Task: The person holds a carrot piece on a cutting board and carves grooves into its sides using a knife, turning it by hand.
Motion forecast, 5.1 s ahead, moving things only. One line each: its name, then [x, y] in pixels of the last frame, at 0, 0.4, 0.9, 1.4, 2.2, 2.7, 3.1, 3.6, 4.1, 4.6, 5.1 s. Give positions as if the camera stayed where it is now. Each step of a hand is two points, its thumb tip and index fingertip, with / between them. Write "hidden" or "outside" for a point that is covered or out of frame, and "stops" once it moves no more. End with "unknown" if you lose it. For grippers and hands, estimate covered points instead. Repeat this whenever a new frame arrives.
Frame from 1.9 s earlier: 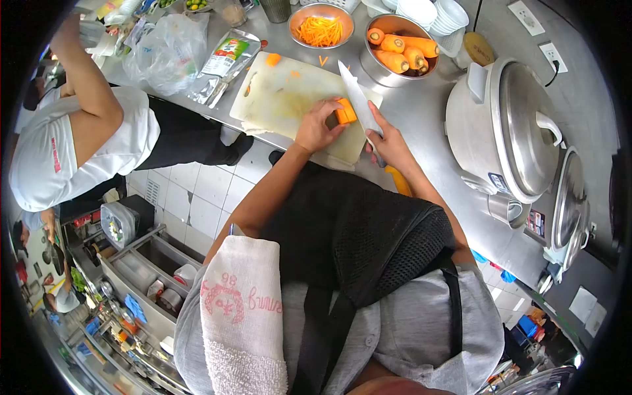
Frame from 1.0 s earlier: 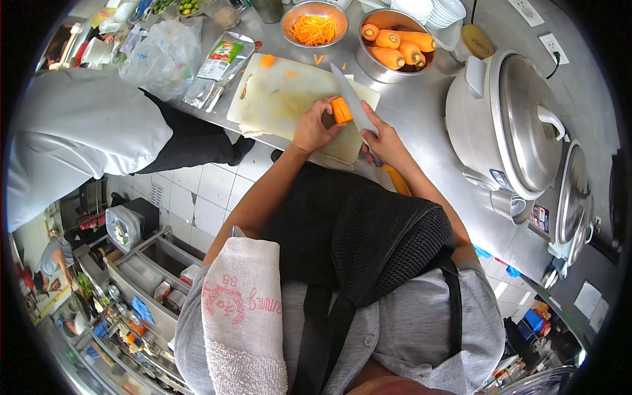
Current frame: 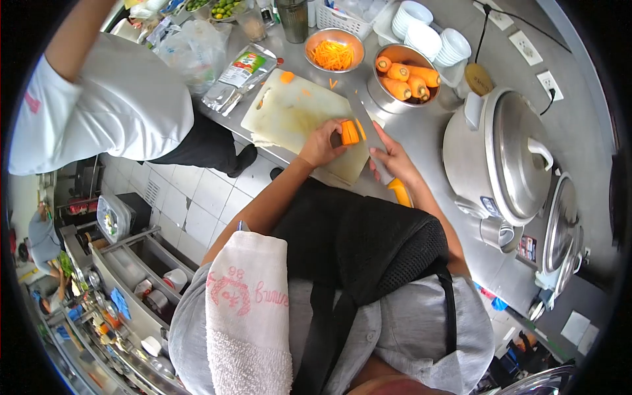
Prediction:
kitchen knife with yellow handle: [373, 140] [364, 135] [382, 150] [379, 151] [377, 144] [371, 138] [369, 138] stops
left hand: [349, 147]/[338, 133] [359, 141]/[345, 132] [342, 64]/[337, 58] [341, 140]/[365, 132] [348, 147]/[350, 121] [350, 142]/[353, 119] [350, 141]/[355, 119] [350, 141]/[353, 117] [350, 141]/[337, 124] [349, 142]/[338, 124] [350, 141]/[345, 117]
right hand: [370, 150]/[370, 121] [365, 158]/[369, 127] [381, 172]/[388, 146] [379, 170]/[386, 144] [377, 164]/[383, 138] [371, 156]/[373, 126] stops

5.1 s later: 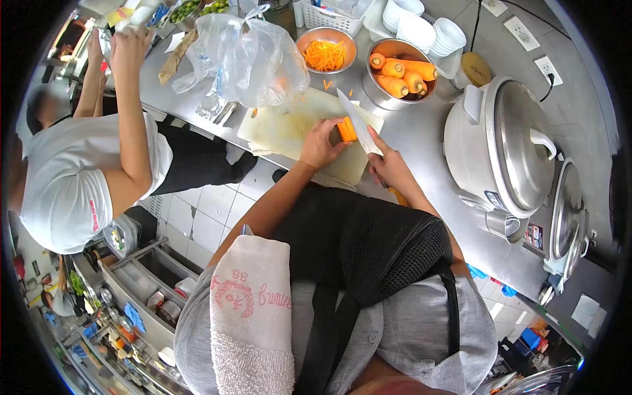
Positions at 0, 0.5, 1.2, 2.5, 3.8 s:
grooved carrot piece: [347, 129] [348, 130] [347, 129] [329, 133] [345, 126]
kitchen knife with yellow handle: [364, 137] [368, 138] [368, 139] [363, 139] [376, 149]
right hand: [371, 157]/[370, 128] [372, 157]/[372, 126] [374, 159]/[372, 129] [367, 163]/[368, 131] [376, 169]/[382, 142]

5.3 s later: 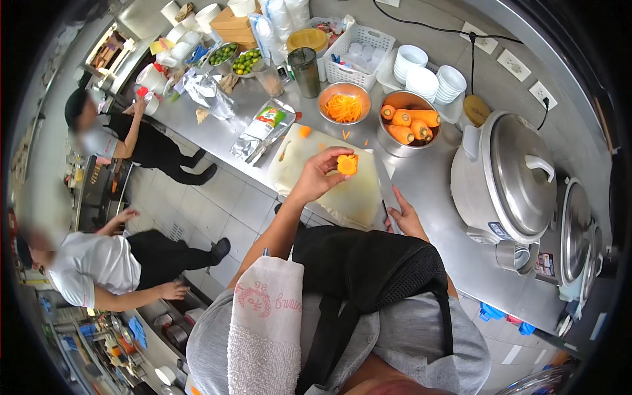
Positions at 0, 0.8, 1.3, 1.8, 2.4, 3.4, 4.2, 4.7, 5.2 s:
grooved carrot piece: [347, 164] [356, 169] [346, 170] [334, 178] [336, 176] [342, 177] [347, 176] [348, 179] [351, 183]
left hand: [350, 178]/[352, 152] [349, 181]/[351, 161] [330, 164]/[348, 159] [329, 155]/[346, 166] [329, 145]/[349, 170] [332, 148]/[347, 169] [344, 167]/[344, 169] [348, 186]/[349, 166] [350, 180]/[351, 170]

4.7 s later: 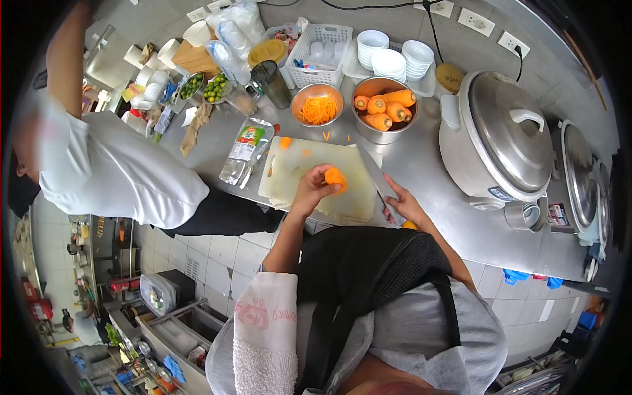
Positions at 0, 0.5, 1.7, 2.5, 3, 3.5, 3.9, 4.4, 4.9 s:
grooved carrot piece: [336, 180] [342, 182] [340, 178] [340, 178] [340, 178] [339, 178] [324, 165] [325, 161] [330, 164]
left hand: [338, 187]/[334, 166] [340, 180]/[339, 169] [98, 243]/[102, 234] [111, 281]/[116, 273] [259, 246]/[275, 210] [343, 194]/[338, 165] [321, 169]/[323, 156] [328, 173]/[321, 148] [335, 176]/[322, 151]

